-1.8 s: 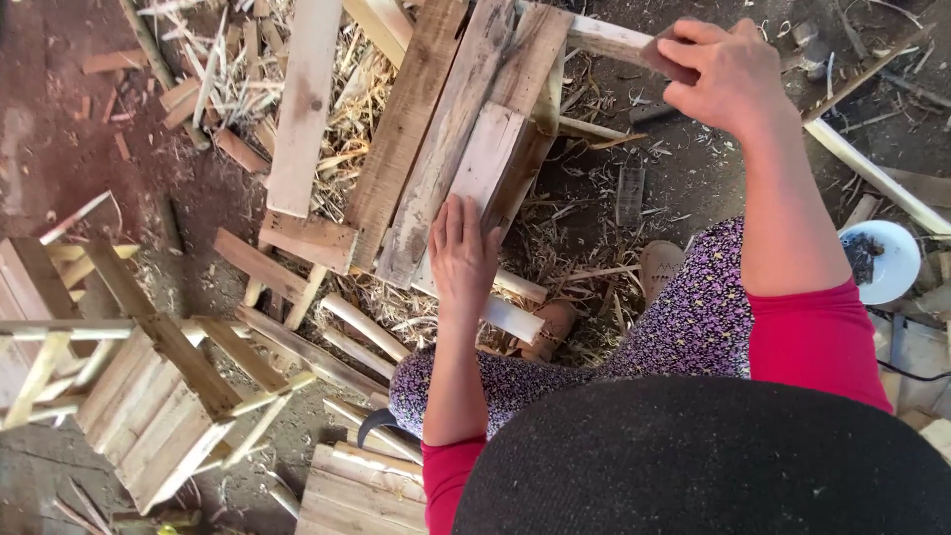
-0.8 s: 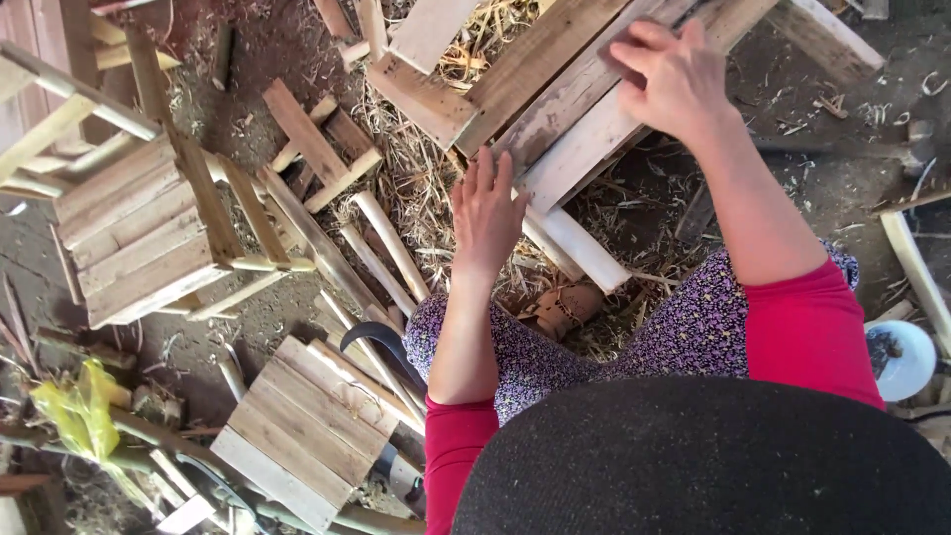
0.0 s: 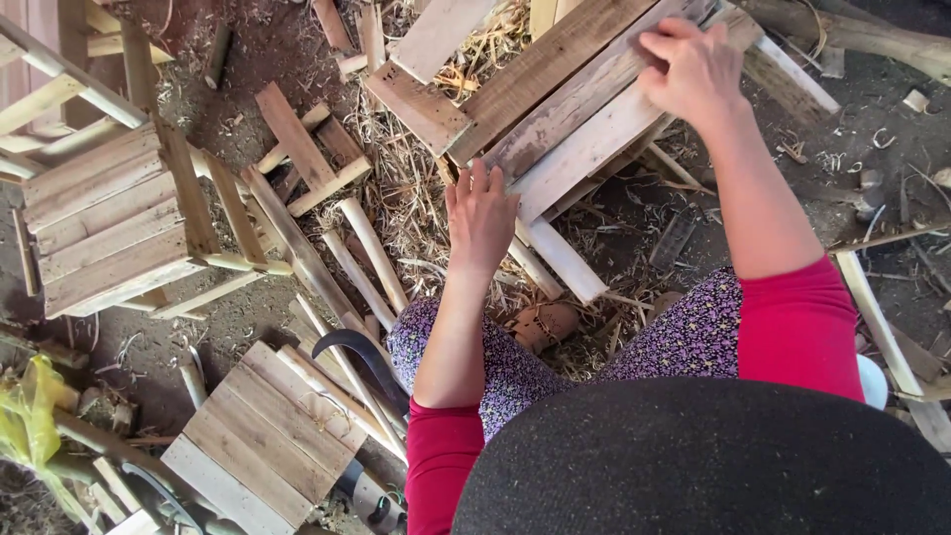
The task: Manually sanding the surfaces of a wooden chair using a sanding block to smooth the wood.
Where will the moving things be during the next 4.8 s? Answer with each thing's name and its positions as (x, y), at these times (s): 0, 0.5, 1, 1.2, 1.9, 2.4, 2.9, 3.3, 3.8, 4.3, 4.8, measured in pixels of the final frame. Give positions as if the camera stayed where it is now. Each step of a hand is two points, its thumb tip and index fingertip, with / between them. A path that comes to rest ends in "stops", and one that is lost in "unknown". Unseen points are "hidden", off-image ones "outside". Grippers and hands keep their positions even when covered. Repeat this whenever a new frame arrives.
brown sanding block: (649, 48) (644, 37) outside outside (629, 48) (546, 131) (546, 116) (528, 143) (571, 107) (592, 94) (673, 55)
left hand: (515, 195)/(494, 173) (518, 194)/(493, 171) (521, 197)/(496, 168) (522, 199)/(494, 168) (526, 208)/(491, 168) (530, 207)/(491, 161) (530, 207)/(493, 164) (532, 207)/(495, 165) (490, 192)/(469, 156) (500, 197)/(467, 159) (502, 193)/(469, 158)
right hand: (660, 62)/(644, 36) (655, 53)/(639, 23) (686, 17)/outside (687, 12)/outside (646, 59)/(634, 30) (565, 156)/(544, 125) (562, 147)/(544, 111) (542, 168)/(528, 139) (581, 138)/(571, 97) (601, 110)/(599, 79) (686, 77)/(678, 33)

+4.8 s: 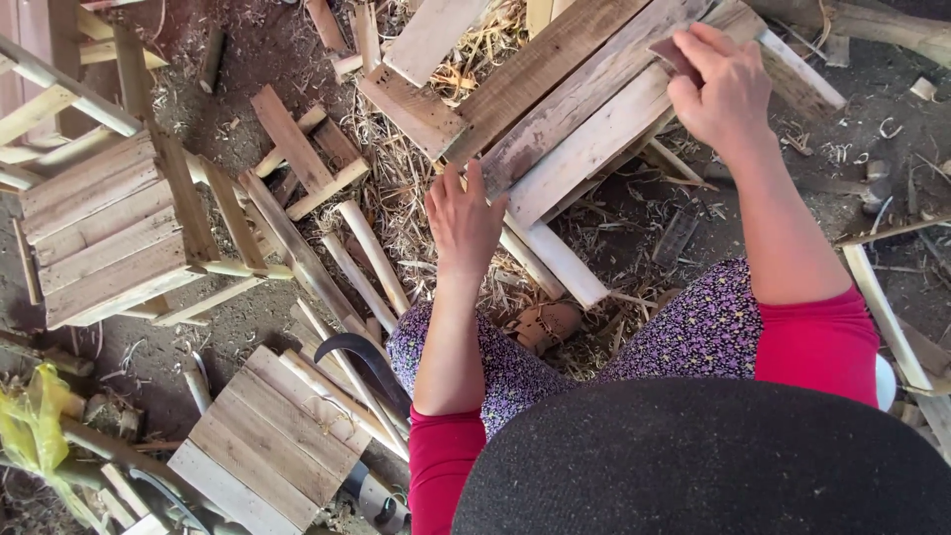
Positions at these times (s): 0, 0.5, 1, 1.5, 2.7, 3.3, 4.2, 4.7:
brown sanding block: (673, 56) (535, 109) (599, 116) (618, 55) (561, 76) (535, 61) (513, 73) (500, 75)
wooden slatted chair: (562, 98) (562, 81) (574, 82) (564, 67) (560, 80) (554, 69) (546, 72) (541, 72)
left hand: (505, 195)/(472, 161) (522, 195)/(479, 156) (533, 190)/(502, 141) (537, 179)/(503, 144) (536, 178)/(506, 140) (531, 180)/(499, 140) stops
right hand: (686, 78)/(677, 35) (546, 118)/(532, 89) (598, 128)/(594, 104) (620, 72)/(620, 46) (562, 67)/(565, 60) (541, 76)/(539, 53) (516, 86)/(520, 63) (503, 89)/(503, 63)

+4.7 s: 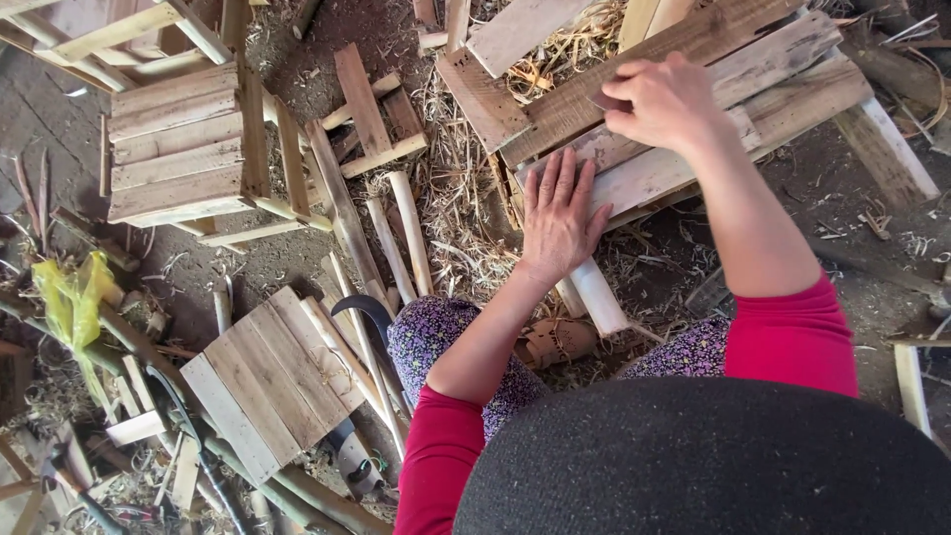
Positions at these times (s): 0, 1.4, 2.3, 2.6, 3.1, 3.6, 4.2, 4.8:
brown sanding block: (606, 98) (551, 109) (551, 110) (609, 92) (662, 67) (678, 61) (681, 65) (661, 54)
right hand: (606, 112)/(612, 87) (566, 128)/(558, 103) (566, 128)/(561, 107) (615, 111)/(615, 82) (672, 84)/(667, 55) (686, 77)/(689, 50) (685, 71)/(688, 51) (663, 73)/(667, 47)

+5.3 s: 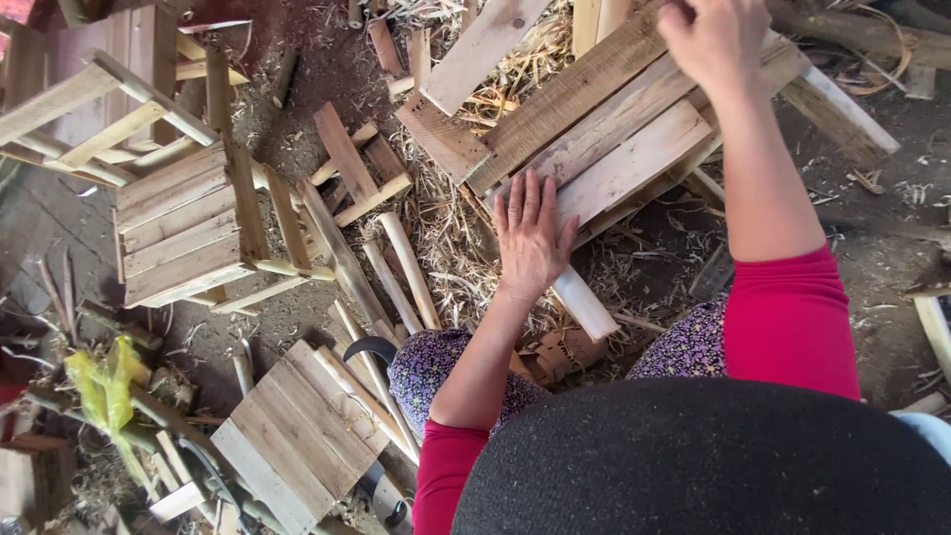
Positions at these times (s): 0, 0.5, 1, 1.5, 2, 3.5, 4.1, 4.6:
brown sanding block: (676, 10) (695, 6) (678, 9) (685, 4) outside (682, 7) (687, 24) (671, 48)
right hand: outside/(667, 1) (698, 14)/outside (689, 19)/outside unknown

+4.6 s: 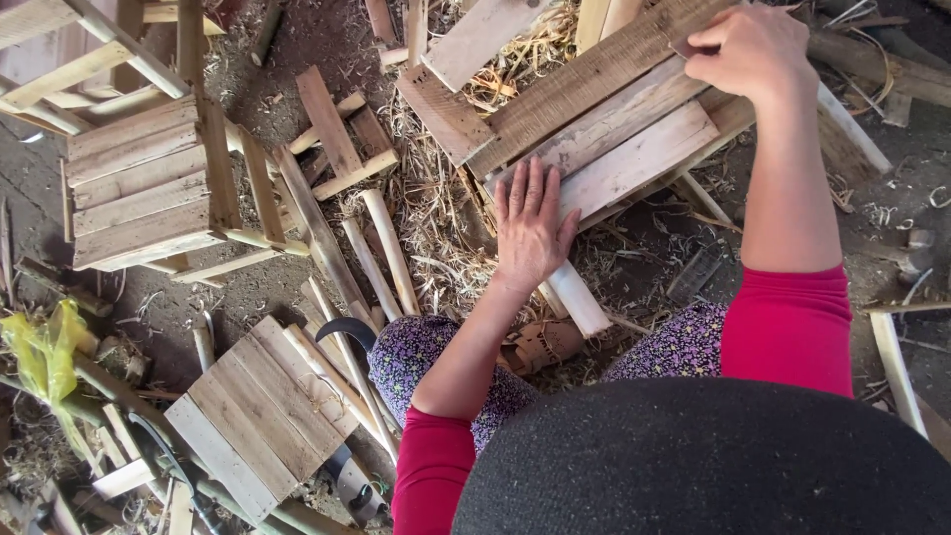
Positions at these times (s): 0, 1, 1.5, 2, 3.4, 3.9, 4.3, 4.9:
brown sanding block: (685, 46) (657, 48) (657, 56) (655, 56) (632, 58) (620, 49) (610, 52) (607, 82)
wooden slatted chair: (597, 108) (591, 108) (591, 105) (590, 105) (594, 111) (593, 110) (595, 110) (611, 122)
left hand: (579, 208)/(552, 165) (576, 209)/(549, 167) (576, 210)/(549, 167) (577, 211)/(550, 167) (578, 212)/(551, 170) (577, 212)/(550, 169) (581, 213)/(551, 170) (530, 194)/(504, 161)
right hand: (692, 59)/(692, 35) (669, 69)/(665, 44) (665, 73)/(662, 44) (668, 75)/(662, 46) (638, 70)/(637, 42) (626, 73)/(624, 46) (617, 74)/(615, 46) (606, 93)/(595, 66)

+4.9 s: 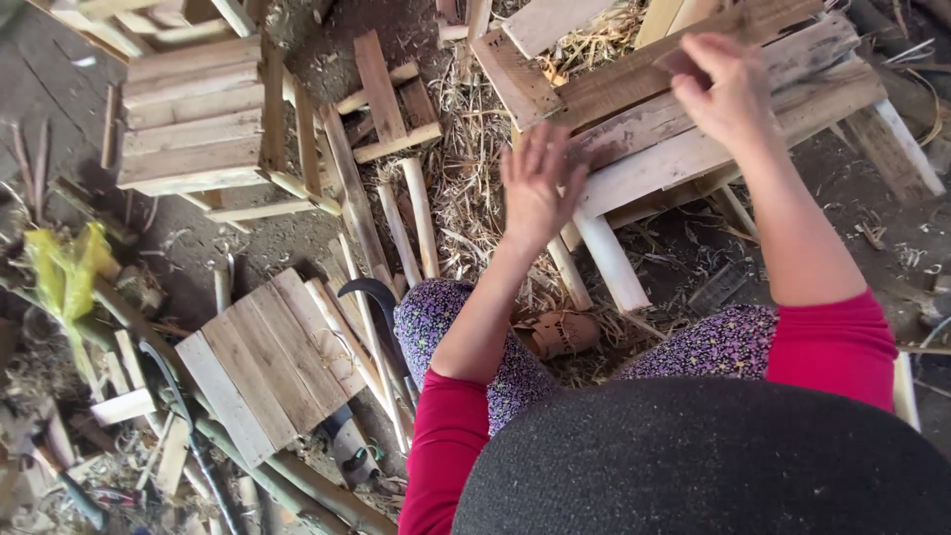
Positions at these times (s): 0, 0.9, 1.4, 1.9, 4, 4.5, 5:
brown sanding block: (679, 65) (595, 110) (589, 113) (616, 92) hidden hidden (838, 90)
wooden slatted chair: (681, 101) (662, 99) (662, 90) (664, 85) (653, 96) stops
left hand: (585, 165)/(566, 128) (568, 178)/(533, 139) (569, 179)/(537, 142) (568, 176)/(534, 140) (597, 158)/(553, 139) (591, 167)/(554, 144) (586, 173)/(534, 151)
right hand: (676, 76)/(670, 47) (606, 128)/(595, 105) (595, 127)/(591, 109) (627, 109)/(617, 85) (867, 179)/(890, 188) unknown

